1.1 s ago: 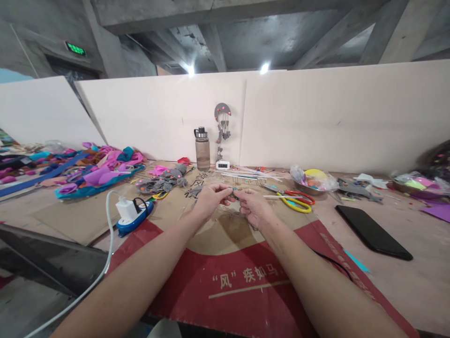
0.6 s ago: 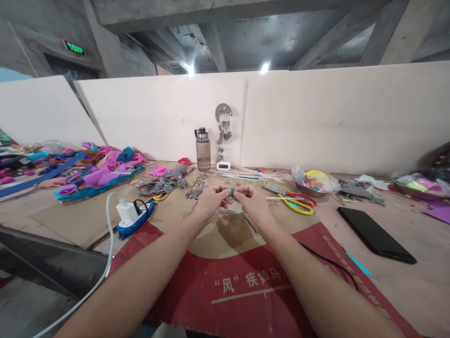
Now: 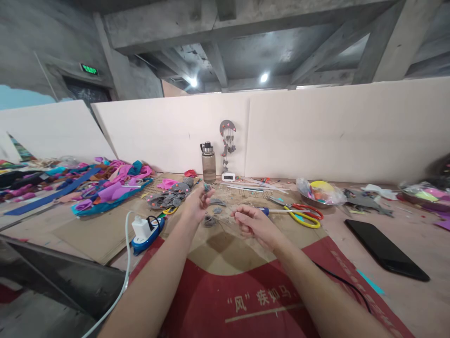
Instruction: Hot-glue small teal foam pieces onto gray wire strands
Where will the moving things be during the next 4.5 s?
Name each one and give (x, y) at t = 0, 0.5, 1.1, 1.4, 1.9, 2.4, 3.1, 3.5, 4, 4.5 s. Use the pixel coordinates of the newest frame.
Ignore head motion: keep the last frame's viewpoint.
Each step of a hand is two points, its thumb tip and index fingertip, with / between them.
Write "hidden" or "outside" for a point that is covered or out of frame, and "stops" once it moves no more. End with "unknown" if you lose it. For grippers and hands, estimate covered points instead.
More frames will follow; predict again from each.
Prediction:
blue hot glue gun: (263, 211) (256, 214) (263, 191) (249, 192) (244, 196) (244, 197) (244, 199) (245, 199) (243, 200) (261, 206)
small teal foam piece with gray wire strand: (207, 188) (202, 182) (217, 191) (217, 191) (218, 192) (219, 193) (219, 193) (219, 193) (218, 192) (216, 188)
left hand: (203, 187)/(205, 187) (200, 181)/(199, 184) (218, 188)/(216, 193) (217, 189)/(216, 193) (219, 189)/(218, 194) (220, 190)/(218, 196) (220, 190)/(218, 196) (220, 190)/(218, 197) (219, 190)/(217, 194) (216, 187)/(214, 190)
right hand: (235, 214)/(234, 218) (255, 210)/(257, 217) (259, 204)/(260, 200) (246, 206)/(248, 203) (245, 209)/(244, 199) (245, 210)/(244, 203) (246, 210)/(245, 203) (246, 210)/(245, 204) (245, 211)/(244, 205) (261, 215)/(266, 215)

